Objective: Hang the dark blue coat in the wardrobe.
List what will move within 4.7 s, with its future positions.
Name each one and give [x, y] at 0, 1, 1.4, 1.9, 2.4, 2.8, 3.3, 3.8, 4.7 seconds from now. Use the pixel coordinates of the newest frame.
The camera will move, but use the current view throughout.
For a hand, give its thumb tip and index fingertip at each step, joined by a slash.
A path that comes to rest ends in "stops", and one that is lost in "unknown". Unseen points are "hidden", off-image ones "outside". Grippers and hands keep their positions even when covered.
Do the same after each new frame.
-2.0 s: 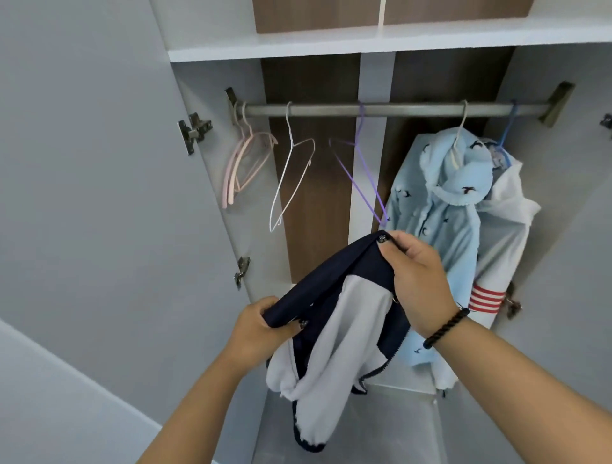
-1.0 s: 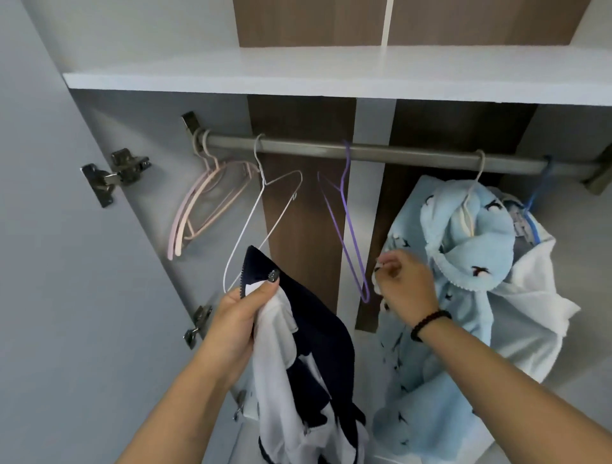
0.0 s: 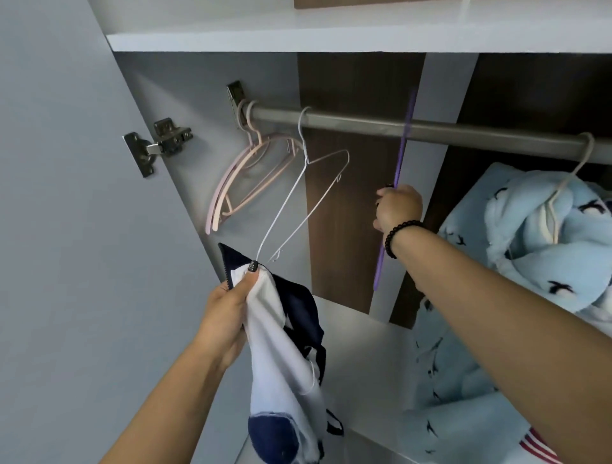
dark blue and white zip coat: [285, 359] outside outside hidden outside outside outside outside hidden
purple hanger: [395, 187] outside outside outside outside outside outside outside hidden
left hand: [259, 272]/[270, 278] [203, 373]/[197, 394] outside unknown
right hand: [385, 193]/[377, 195] outside outside outside outside outside outside unknown

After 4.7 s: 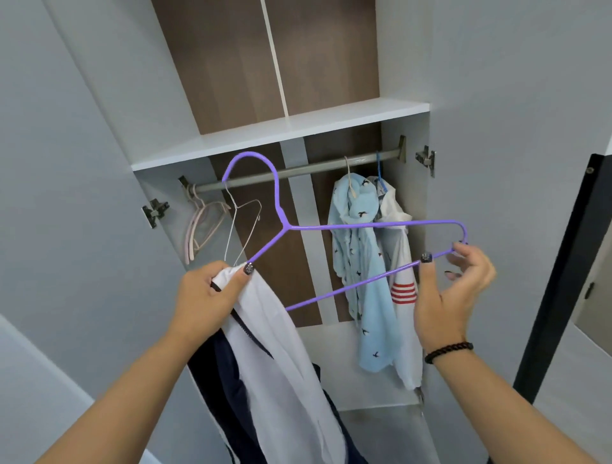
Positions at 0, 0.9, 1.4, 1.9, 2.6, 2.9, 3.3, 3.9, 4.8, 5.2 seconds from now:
dark blue and white zip coat: [273, 383] [227, 405] [257, 394] [282, 378] [346, 350] [369, 358] [336, 321] [289, 278] [343, 232] [346, 225]
purple hanger: [289, 234] [198, 270] [221, 305] [260, 313] [325, 272] [347, 281] [341, 264] [312, 234] [329, 189] [332, 186]
left hand: [253, 265]/[220, 293] [169, 308]/[132, 338] [189, 333]/[155, 366] [215, 336]/[188, 364] [292, 302]/[265, 335] [315, 317]/[281, 353] [304, 285]/[278, 308] [278, 232]/[263, 247] [309, 217]/[314, 233] [316, 221]/[317, 224]
right hand: [428, 262]/[453, 243] [289, 330]/[280, 325] [361, 297]/[351, 289] [345, 274]/[357, 278] [389, 265]/[402, 253] [399, 277]/[412, 282] [362, 272]/[359, 276] [313, 242]/[326, 247] [330, 192]/[329, 197] [331, 188]/[332, 193]

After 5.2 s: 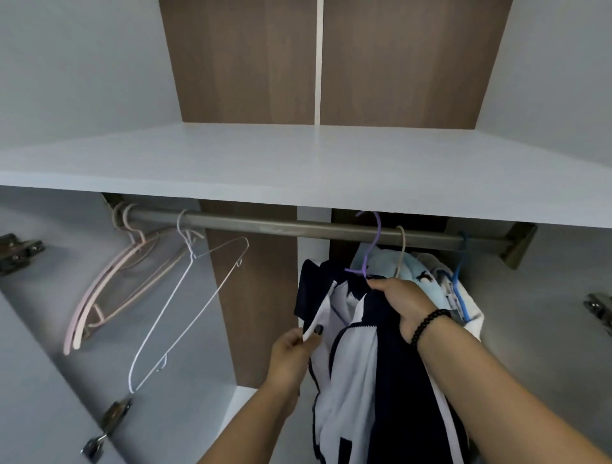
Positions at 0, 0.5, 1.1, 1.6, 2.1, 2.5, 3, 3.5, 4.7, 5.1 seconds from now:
dark blue and white zip coat: [373, 368] [356, 366] [321, 382] [312, 371] [324, 371] [345, 375] [329, 414] [304, 448] outside outside
left hand: [319, 337]/[318, 345] [324, 342]/[331, 312] [321, 331]/[313, 333] [303, 331]/[302, 331] [274, 383]/[282, 356] [291, 451]/[288, 442] outside outside outside outside
right hand: [361, 281]/[360, 285] [363, 294]/[362, 304] [368, 304]/[384, 298] [298, 360]/[300, 379] [298, 363]/[308, 393] [298, 355]/[307, 384] outside outside outside outside

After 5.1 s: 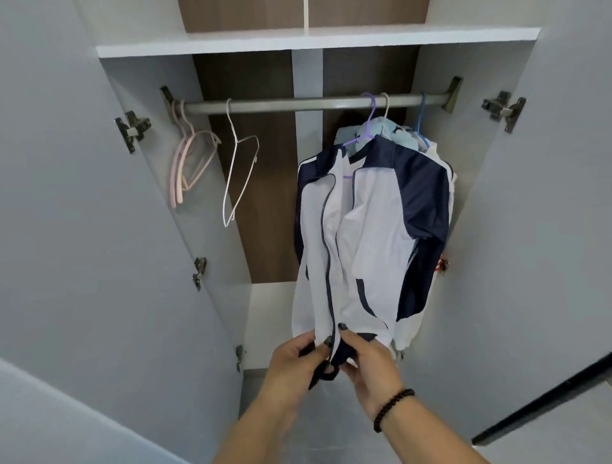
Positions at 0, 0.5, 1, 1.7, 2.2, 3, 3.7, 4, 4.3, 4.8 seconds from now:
dark blue and white zip coat: [361, 244] [353, 247] [315, 243] [328, 240] [341, 235] [338, 234] [329, 232] [330, 224] [325, 224] [314, 226]
left hand: [329, 344]/[342, 333] [311, 337]/[317, 311] [257, 336]/[267, 296] [285, 323]/[285, 289] [306, 303]/[297, 274] [306, 303]/[296, 277] [286, 306]/[280, 284] [278, 311]/[274, 290] [271, 326]/[270, 305] [245, 327]/[246, 310]
right hand: [337, 329]/[330, 335] [345, 343]/[341, 334] [290, 341]/[302, 318] [313, 322]/[328, 308] [317, 327]/[319, 310] [313, 318]/[315, 302] [299, 310]/[299, 298] [292, 314]/[275, 330] [285, 317]/[282, 324] [280, 285]/[274, 288]

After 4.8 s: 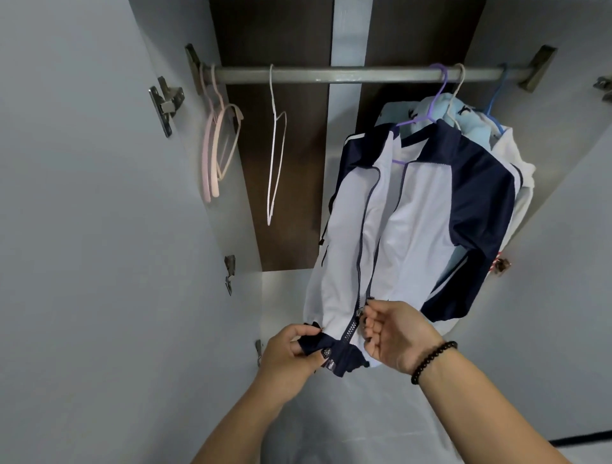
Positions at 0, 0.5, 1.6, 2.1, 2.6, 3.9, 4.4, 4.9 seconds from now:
dark blue and white zip coat: [406, 234] [414, 213] [437, 193] [425, 170] [416, 180] [428, 200] [413, 195] [415, 201]
left hand: [321, 357]/[319, 335] [319, 325]/[314, 318] [349, 279]/[353, 274] [368, 204]/[369, 195] [359, 221]/[364, 207] [378, 276]/[378, 263] [364, 251]/[363, 240] [366, 258]/[359, 253]
right hand: [363, 306]/[366, 315] [368, 259]/[375, 264] [394, 215]/[404, 215] [372, 190]/[379, 187] [363, 216]/[372, 211] [392, 260]/[395, 264] [356, 268]/[354, 277] [377, 278]/[376, 284]

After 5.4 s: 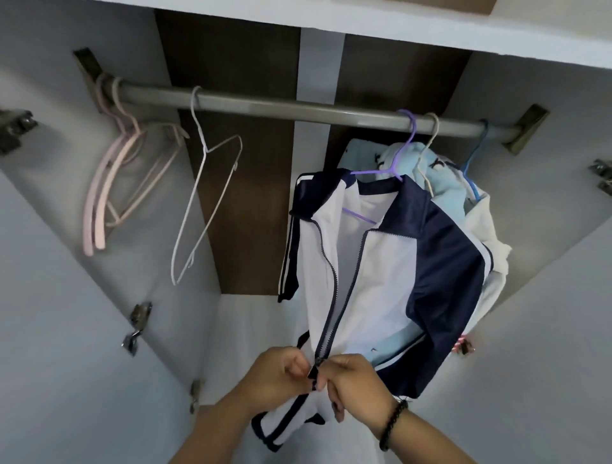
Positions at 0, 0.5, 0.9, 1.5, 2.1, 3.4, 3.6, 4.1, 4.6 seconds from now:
dark blue and white zip coat: [378, 282] [391, 288] [401, 275] [388, 252] [374, 243] [362, 236] [359, 243] [390, 271] [396, 292]
left hand: [323, 391]/[310, 378] [289, 370]/[282, 372] [339, 311]/[327, 316] [341, 261]/[335, 256] [324, 257]/[326, 257] [382, 217]/[371, 227] [374, 219]/[370, 230] [377, 279]/[378, 263] [395, 389]/[384, 365]
right hand: [324, 379]/[323, 393] [338, 323]/[341, 335] [350, 291]/[353, 300] [362, 231]/[359, 238] [362, 237]/[357, 242] [404, 283]/[394, 269] [394, 285]/[382, 274] [430, 330]/[421, 307] [444, 415]/[437, 376]

